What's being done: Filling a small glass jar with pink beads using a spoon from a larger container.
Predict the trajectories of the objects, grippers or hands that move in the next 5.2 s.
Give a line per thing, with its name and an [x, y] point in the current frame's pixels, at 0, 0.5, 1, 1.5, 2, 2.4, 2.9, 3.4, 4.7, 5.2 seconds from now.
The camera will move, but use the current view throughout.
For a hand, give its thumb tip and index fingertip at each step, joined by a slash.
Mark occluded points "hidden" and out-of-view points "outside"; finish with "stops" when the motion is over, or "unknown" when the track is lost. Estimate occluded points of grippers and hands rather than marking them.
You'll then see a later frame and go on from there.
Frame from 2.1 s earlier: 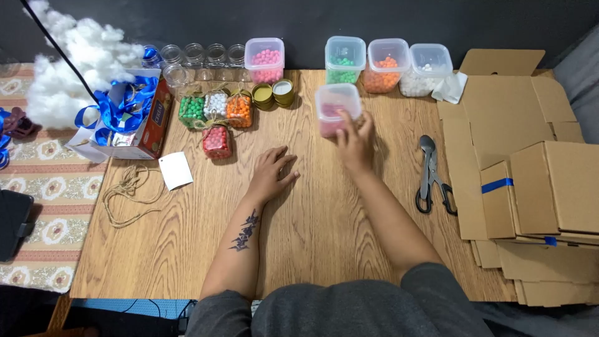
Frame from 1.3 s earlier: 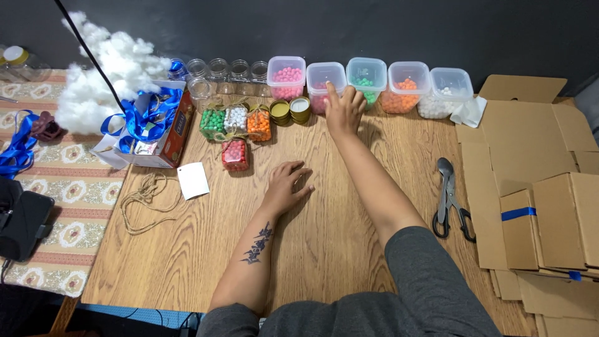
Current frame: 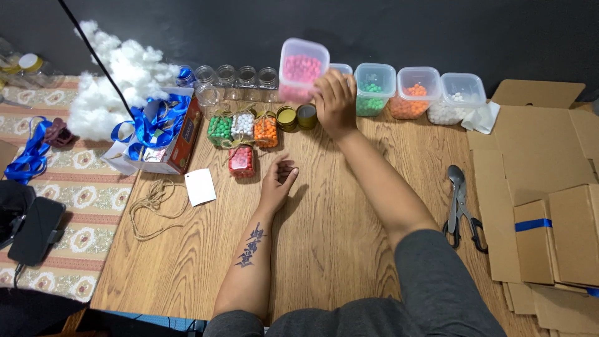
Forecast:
clear tub of pink beads: [302, 73] [318, 174] [345, 206] [346, 209] [383, 185] stops
clear square plastic lid: [304, 63] [321, 172] [356, 208] [408, 179] [413, 172] stops
small open glass jar: [212, 99] [212, 99] [212, 99] [212, 99] [212, 99] [209, 98] [193, 80] [295, 204] [349, 203] [351, 208]
metal spoon: [454, 193] [454, 193] [454, 193] [454, 193] [454, 193] [454, 193] [454, 193] [454, 193] [457, 184] [455, 173]
left hand: [296, 170]/[287, 154] [320, 205]/[304, 154] [342, 239]/[339, 183] [343, 245]/[341, 191] [314, 223]/[324, 174] [228, 97]/[220, 95] [207, 85]/[203, 84] [285, 217]/[292, 211] [347, 223]/[335, 182] [354, 226]/[341, 195]
right hand: [310, 93]/[317, 83] [330, 197]/[331, 185] [346, 236]/[348, 207] [409, 190]/[411, 180] [396, 188]/[397, 174] [395, 185]/[397, 172] [395, 184]/[398, 171] [387, 200]/[393, 179] [474, 190]/[474, 187] [475, 160]/[493, 158]

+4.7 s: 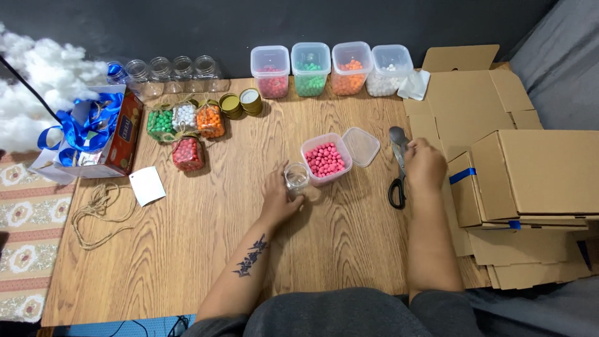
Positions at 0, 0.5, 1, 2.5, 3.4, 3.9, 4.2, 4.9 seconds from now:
metal spoon: [399, 150] [381, 133] [345, 139] [358, 141] [351, 141] [350, 145] stops
left hand: [302, 200]/[285, 162] [308, 201]/[293, 174] stops
right hand: [413, 152]/[413, 150] [396, 119]/[410, 115] [354, 123]/[355, 120] [375, 122]/[382, 115] [369, 128]/[370, 120] [366, 124]/[368, 118] [372, 124]/[375, 117] [373, 136]/[378, 124]

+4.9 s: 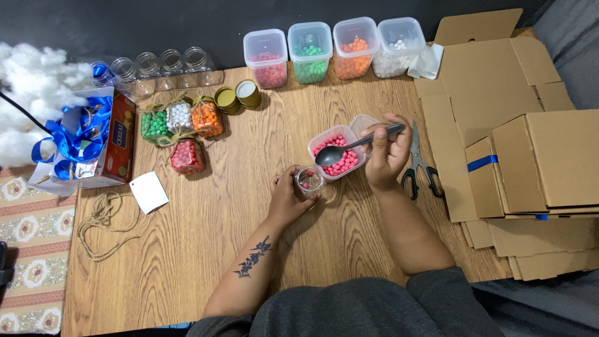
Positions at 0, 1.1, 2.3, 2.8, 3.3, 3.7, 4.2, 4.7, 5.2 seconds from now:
black-handled scissors: [417, 163] [417, 163] [368, 244] [317, 252] [189, 260] [102, 280] [76, 259] outside outside
left hand: [318, 200]/[300, 171] [319, 199]/[301, 170] [332, 266]/[334, 240] [309, 248]/[319, 237] [197, 258]/[189, 249] [117, 274]/[111, 276] [85, 255]/[77, 256] [236, 194]/[212, 177] [315, 197]/[293, 164]
right hand: [383, 131]/[388, 116] [363, 119]/[372, 99] [368, 280]/[357, 270] [333, 272]/[320, 268] [330, 261]/[323, 254] [328, 260]/[323, 252] [330, 260]/[324, 251] [384, 140]/[395, 124] [357, 126]/[362, 123]

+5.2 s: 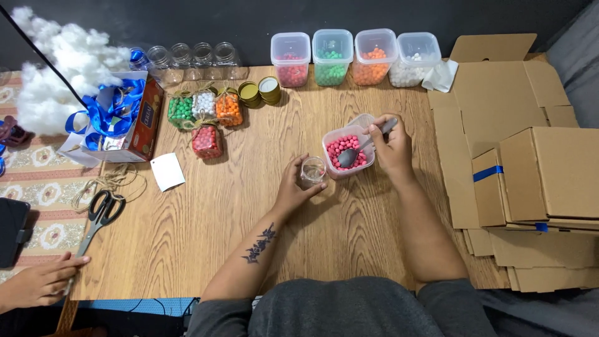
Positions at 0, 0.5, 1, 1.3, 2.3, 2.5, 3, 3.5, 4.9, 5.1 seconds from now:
metal spoon: [367, 143] [364, 140] [376, 135] [374, 136] [367, 139] [367, 143] [374, 139] [374, 137] [362, 152] [360, 143]
right hand: [372, 125]/[377, 123] [375, 119]/[377, 117] [394, 112]/[397, 110] [393, 111]/[396, 109] [381, 116]/[384, 111] [384, 118]/[387, 111] [397, 114]/[402, 108] [399, 129]/[402, 119] [371, 163]/[373, 158] [356, 155]/[357, 153]

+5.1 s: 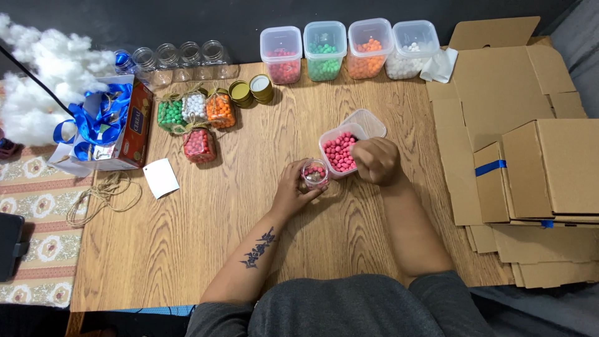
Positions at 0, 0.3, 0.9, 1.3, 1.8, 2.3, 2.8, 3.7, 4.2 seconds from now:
metal spoon: [357, 141] [365, 141] [350, 144] [366, 144] [350, 143] [364, 148] [364, 146] [362, 148] [356, 156]
right hand: [353, 154]/[354, 152] [359, 137]/[358, 133] [354, 148]/[356, 147] [368, 123]/[367, 126] [352, 145]/[353, 146] [369, 127]/[368, 130] [359, 136]/[357, 139] [358, 140]/[354, 142] [358, 164]/[356, 159]

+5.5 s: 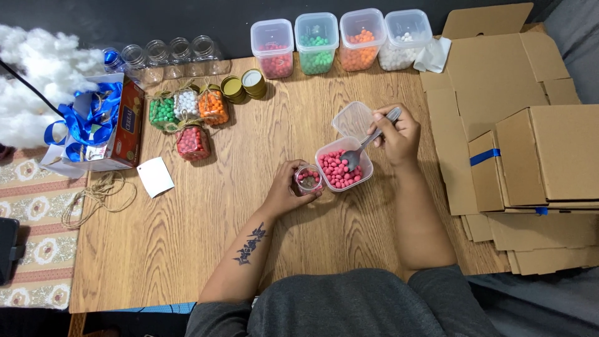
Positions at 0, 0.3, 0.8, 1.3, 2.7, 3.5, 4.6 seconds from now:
metal spoon: [370, 139] [376, 136] [368, 140] [372, 137] [354, 153] [367, 140] [364, 144]
right hand: [378, 114]/[376, 114] [392, 106]/[391, 105] [388, 110]/[386, 109] [395, 117]/[385, 116] [368, 142]/[363, 139] [387, 106]/[380, 110] [369, 121]/[365, 123]

